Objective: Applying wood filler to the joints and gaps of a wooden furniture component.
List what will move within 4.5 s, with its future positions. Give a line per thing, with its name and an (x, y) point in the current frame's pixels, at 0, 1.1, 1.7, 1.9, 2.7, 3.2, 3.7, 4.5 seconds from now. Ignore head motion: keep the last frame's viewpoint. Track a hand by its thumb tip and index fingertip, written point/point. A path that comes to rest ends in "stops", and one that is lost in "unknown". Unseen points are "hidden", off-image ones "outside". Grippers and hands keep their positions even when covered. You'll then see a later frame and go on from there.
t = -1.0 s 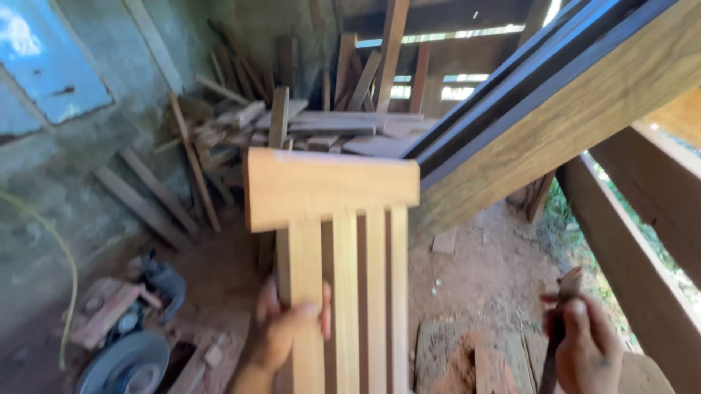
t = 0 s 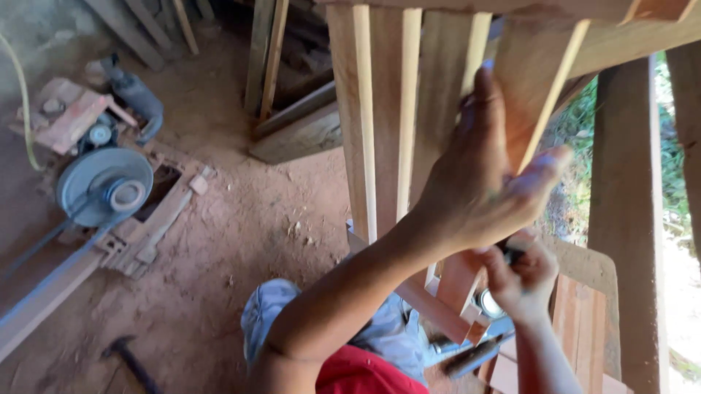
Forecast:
slatted wooden chair-back panel: (433, 164) (405, 179) (450, 170) (440, 175) (434, 174) (444, 153) stops
narrow filler knife: (513, 253) (512, 239) (546, 170) (533, 174) hidden hidden (538, 325) (523, 345)
left hand: (559, 153)/(480, 72) (336, 186)/(340, 202) (420, 107)/(411, 123) (409, 117)/(401, 131) (384, 127)/(391, 127) (386, 138)/(393, 130) (423, 127)/(414, 114) (450, 109)/(433, 90)
right hand: (480, 246)/(489, 234) (506, 235)/(503, 220) (531, 168)/(518, 190) (521, 171)/(505, 188) (494, 204)/(486, 199) (504, 195)/(495, 205) (531, 324)/(536, 303) (520, 353)/(521, 339)

